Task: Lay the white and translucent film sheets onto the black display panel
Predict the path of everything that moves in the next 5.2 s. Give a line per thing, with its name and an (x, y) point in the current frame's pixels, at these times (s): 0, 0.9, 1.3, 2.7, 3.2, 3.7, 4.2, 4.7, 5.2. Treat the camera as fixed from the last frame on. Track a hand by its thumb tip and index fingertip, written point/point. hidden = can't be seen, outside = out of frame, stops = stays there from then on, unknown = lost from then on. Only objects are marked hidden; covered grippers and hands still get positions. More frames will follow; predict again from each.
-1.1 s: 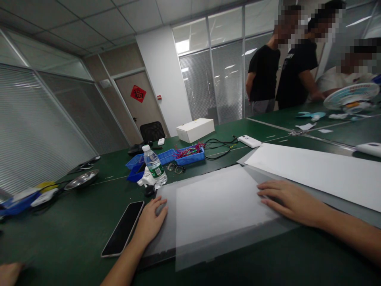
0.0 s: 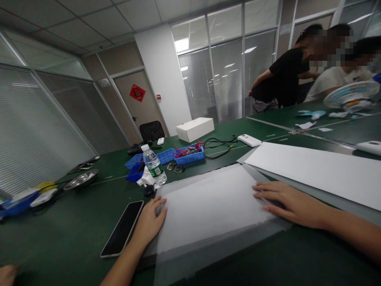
translucent film sheet: (213, 218) (207, 221) (206, 220) (203, 219) (204, 218) (203, 218) (203, 218) (203, 218) (204, 213)
left hand: (165, 206)/(166, 200) (156, 209)/(164, 199) (155, 210)/(164, 200) (166, 206)/(164, 198) (162, 208)/(164, 199) (168, 208)/(164, 198) stops
right hand: (268, 209)/(254, 196) (283, 238)/(254, 197) (276, 226)/(254, 199) (273, 227)/(251, 196) (271, 227)/(249, 196) (271, 228)/(249, 197) (271, 228)/(249, 196) (270, 226)/(249, 196) (270, 207)/(255, 184)

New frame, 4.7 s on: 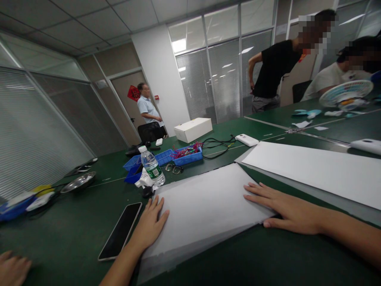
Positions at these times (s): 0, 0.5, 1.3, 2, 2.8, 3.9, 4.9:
translucent film sheet: (201, 218) (202, 214) (202, 213) (202, 214) (203, 214) (202, 213) (202, 210)
left hand: (168, 211)/(162, 199) (167, 211)/(162, 199) (163, 208)/(162, 199) (161, 208)/(159, 199) (161, 207)/(159, 199) (157, 203)/(158, 198) (156, 204)/(156, 198)
right hand: (267, 225)/(246, 195) (267, 206)/(252, 184) (261, 199)/(255, 184) (263, 195)/(261, 191) (264, 192)/(262, 189) (264, 221)/(248, 208) (265, 213)/(248, 210)

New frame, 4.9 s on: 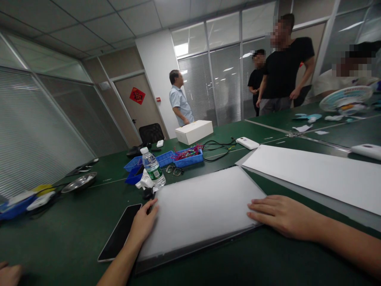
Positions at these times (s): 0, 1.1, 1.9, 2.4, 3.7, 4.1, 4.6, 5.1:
white sheet: (320, 173) (320, 173) (321, 173) (313, 173) (244, 204) (222, 206) (220, 207) (214, 209)
left hand: (156, 205)/(156, 200) (160, 207)/(158, 200) (162, 208)/(159, 201) (164, 209)/(160, 202) unknown
right hand: (265, 217)/(248, 213) (261, 219)/(246, 197) (279, 179)/(280, 166) (288, 176)/(288, 178) (270, 187)/(268, 187) (261, 205)/(251, 195) (269, 185)/(269, 176) (263, 193)/(259, 181)

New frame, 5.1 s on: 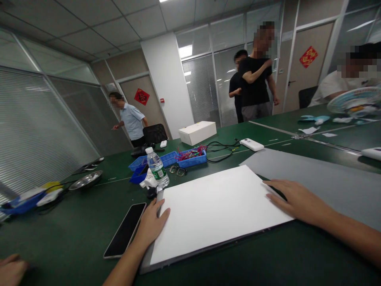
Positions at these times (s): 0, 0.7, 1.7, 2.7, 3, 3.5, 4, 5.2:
white sheet: (218, 210) (210, 213) stops
translucent film sheet: (324, 176) (324, 176) (330, 175) (260, 195) (253, 198) (244, 200) (231, 206) (213, 212)
right hand: (269, 196)/(264, 183) (269, 207)/(257, 189) (291, 179)/(292, 182) (268, 226)/(250, 218) (274, 190)/(274, 177) (272, 193)/(271, 181) (273, 188)/(278, 177) (268, 199)/(261, 185)

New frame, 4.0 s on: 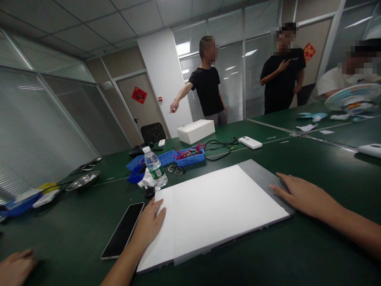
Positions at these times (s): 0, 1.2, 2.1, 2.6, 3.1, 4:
black display panel: (208, 215) (208, 215) (208, 215) (208, 211) (218, 203) (225, 193)
white sheet: (208, 211) (208, 211) (208, 211) (208, 208) (218, 196) (225, 183)
translucent film sheet: (229, 205) (210, 212) (207, 211) (208, 207) (219, 194) (226, 182)
left hand: (163, 208)/(162, 201) (160, 209)/(161, 200) (162, 210)/(164, 200) (162, 210)/(164, 200) (158, 201)/(162, 197) (162, 206)/(168, 200)
right hand: (271, 186)/(276, 175) (265, 197)/(259, 183) (286, 196)/(262, 177) (272, 197)/(262, 183) (283, 185)/(280, 179) (292, 180)/(329, 155)

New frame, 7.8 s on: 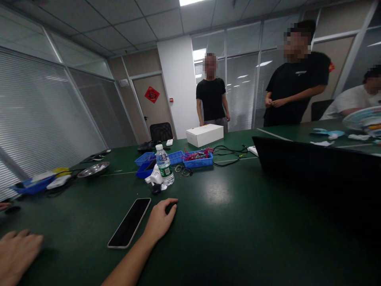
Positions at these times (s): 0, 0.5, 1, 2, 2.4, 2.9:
translucent film sheet: hidden (307, 185) (307, 185) (295, 202) (289, 211) (271, 217)
left hand: (175, 204)/(178, 201) (164, 193)/(172, 197) (172, 198)/(175, 199) (180, 209)/(184, 205) stops

